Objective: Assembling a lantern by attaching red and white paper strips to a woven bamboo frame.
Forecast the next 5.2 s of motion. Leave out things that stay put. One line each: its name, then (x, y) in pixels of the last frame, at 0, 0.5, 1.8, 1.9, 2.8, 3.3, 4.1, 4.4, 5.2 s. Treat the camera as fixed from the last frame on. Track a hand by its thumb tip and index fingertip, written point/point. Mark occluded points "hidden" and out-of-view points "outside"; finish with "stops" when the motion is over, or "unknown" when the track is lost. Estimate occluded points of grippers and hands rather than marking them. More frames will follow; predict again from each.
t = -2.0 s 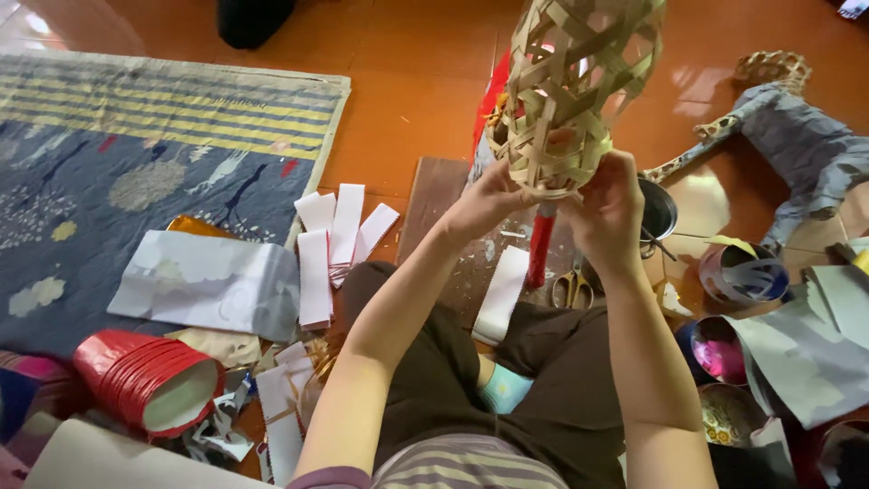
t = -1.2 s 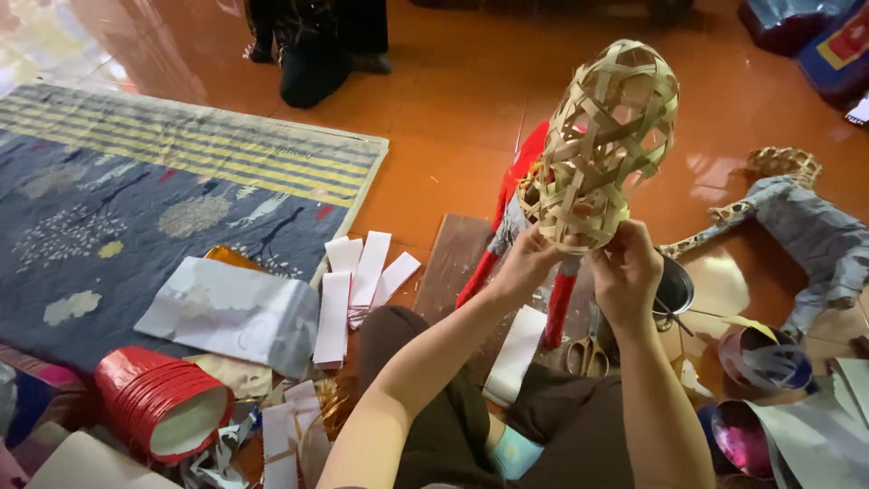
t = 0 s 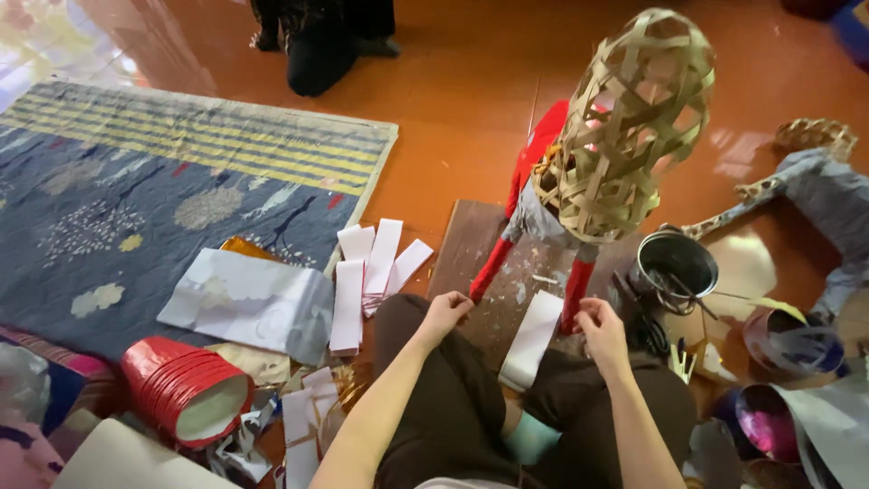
thin dark glue brush: hidden hidden (644, 289) (644, 289) (646, 304) (642, 313) (646, 301) (658, 304) (630, 318)
left hand: (473, 302)/(472, 303) (512, 357)/(504, 339) (490, 339)/(487, 343) (491, 345)/(487, 344) (512, 376)/(486, 336) (492, 349)/(491, 351) (492, 334)/(500, 351) (513, 377)/(501, 350) (499, 358)/(503, 353)
right hand: (580, 314)/(578, 303) (637, 336)/(648, 335) (645, 324)/(653, 297) (643, 323)/(648, 298) (641, 324)/(653, 310) (635, 326)/(646, 316) (643, 337)/(641, 323) (655, 344)/(657, 324) (643, 330)/(646, 318)

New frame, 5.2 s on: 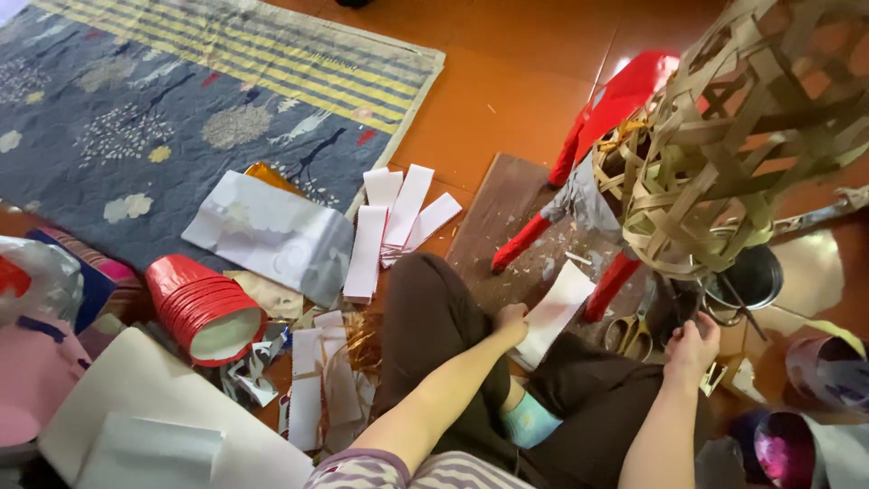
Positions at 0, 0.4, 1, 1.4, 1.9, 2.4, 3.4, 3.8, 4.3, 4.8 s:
thin dark glue brush: (678, 310) (628, 304) (558, 297) (550, 288) (556, 344) (557, 288) (554, 304) (667, 318) hidden hidden
red and white paper strip: (553, 310) (528, 280) (537, 277) (540, 278) (543, 275) (533, 280) (527, 284) (529, 282) (530, 280) (530, 287)
left hand: (522, 321)/(527, 316) (512, 298)/(520, 295) (522, 305)/(524, 301) (537, 308)/(530, 312) (531, 305)/(529, 310) (524, 311)/(517, 311) (529, 319)/(532, 317) (528, 312)/(516, 308) (538, 307)/(520, 308) (515, 314)/(508, 295)
right hand: (690, 325)/(696, 313) (713, 334)/(710, 353) (565, 329)/(564, 316) (551, 318)/(551, 317) (564, 388)/(563, 371) (563, 326)/(560, 302) (566, 352)/(570, 336) (666, 331)/(689, 320) (681, 301)/(723, 307) (652, 319)/(658, 311)

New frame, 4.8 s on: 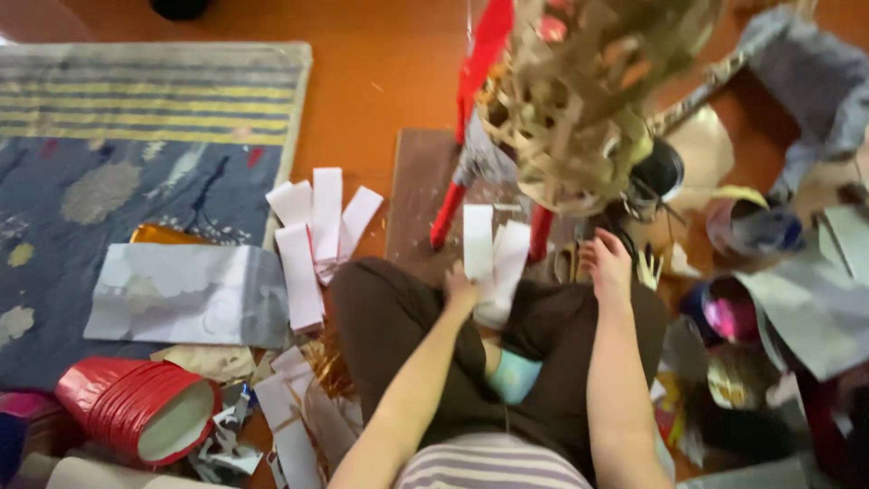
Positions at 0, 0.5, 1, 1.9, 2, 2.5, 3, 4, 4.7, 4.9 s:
woven bamboo horse frame with red legs: (559, 109) (548, 157) (545, 142) (559, 117) (571, 113) stops
red and white paper strip: (478, 250) (484, 263) (484, 263) (484, 263) (484, 263) (484, 263) (479, 265) (481, 260) (497, 258) (504, 251)
left hand: (473, 280)/(461, 265) (445, 256)/(428, 225) (454, 240)/(453, 217) (451, 252)/(425, 220) (455, 258)/(431, 228) (485, 280)/(476, 280) (484, 315)/(487, 303) (467, 253)/(468, 257) (483, 313)/(485, 287) (474, 284)/(472, 283)
right hand: (595, 238)/(598, 229) (536, 248)/(554, 218) (531, 238)/(546, 216) (537, 251)/(562, 222) (544, 252)/(567, 225) (543, 260)/(550, 249) (528, 273)/(527, 266) (506, 294)/(506, 284) (494, 283)/(496, 273) (497, 275)/(493, 267)

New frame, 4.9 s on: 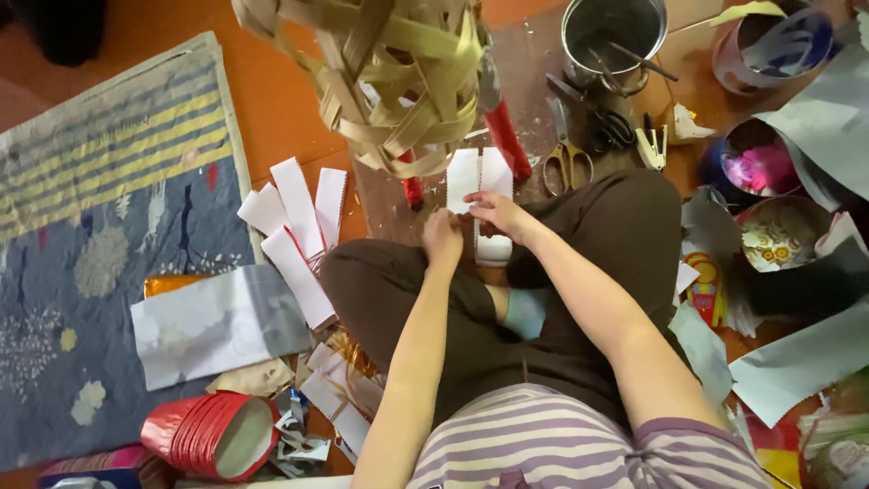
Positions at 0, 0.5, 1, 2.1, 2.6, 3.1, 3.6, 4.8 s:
woven bamboo horse frame with red legs: (407, 82) (407, 82) (407, 82) (407, 82) (407, 82) (407, 82) (358, 44) (383, 43)
red and white paper strip: (463, 182) (455, 221) (433, 146) (420, 102) (413, 106) (442, 116) (443, 105) (421, 93)
left hand: (455, 222)/(452, 223) (440, 222)/(435, 212) (335, 153)/(339, 151) (331, 87)/(342, 90) (309, 71)/(339, 74) (349, 95)/(328, 69) (328, 77)/(329, 37) (475, 237)/(453, 222)
right hand: (468, 208)/(464, 200) (457, 221)/(455, 214) (509, 152)/(515, 133) (483, 39)/(480, 50) (483, 28)/(478, 39) (478, 44)/(492, 23) (462, 84)/(453, 43) (574, 105)/(584, 63)

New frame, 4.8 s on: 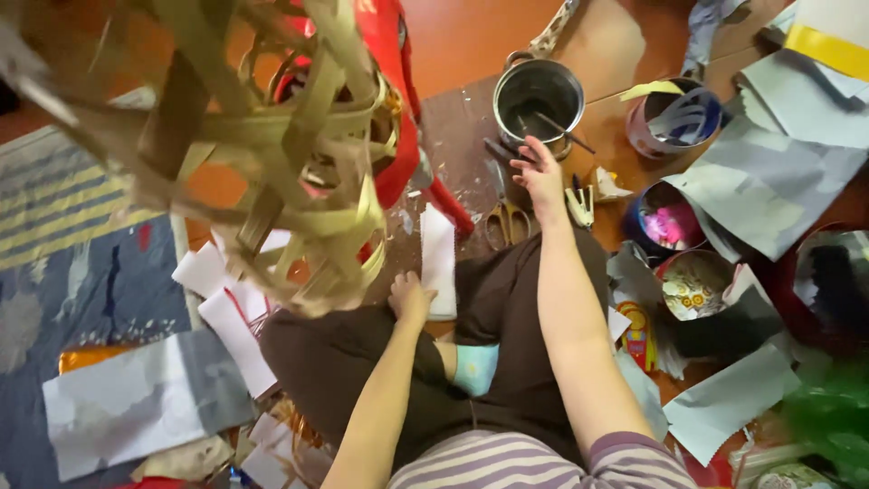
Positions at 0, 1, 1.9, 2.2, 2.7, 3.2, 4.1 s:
thin dark glue brush: hidden (534, 158) (446, 260) (435, 240) (449, 287) (452, 314) (435, 236)
red and white paper strip: (439, 261) (433, 259) (435, 249) (434, 243) (432, 242) (430, 237) (432, 248)
left hand: (435, 294)/(413, 279) (412, 264)/(403, 258) (427, 264)/(417, 259) (432, 271)/(424, 265) (438, 270)/(436, 267) (425, 259)/(422, 255) (434, 273)/(436, 271)
right hand: (523, 172)/(529, 136) (542, 175)/(535, 159) (476, 301)/(470, 284) (450, 257)/(450, 249) (478, 314)/(466, 299) (490, 346)/(478, 328) (455, 268)/(445, 247)

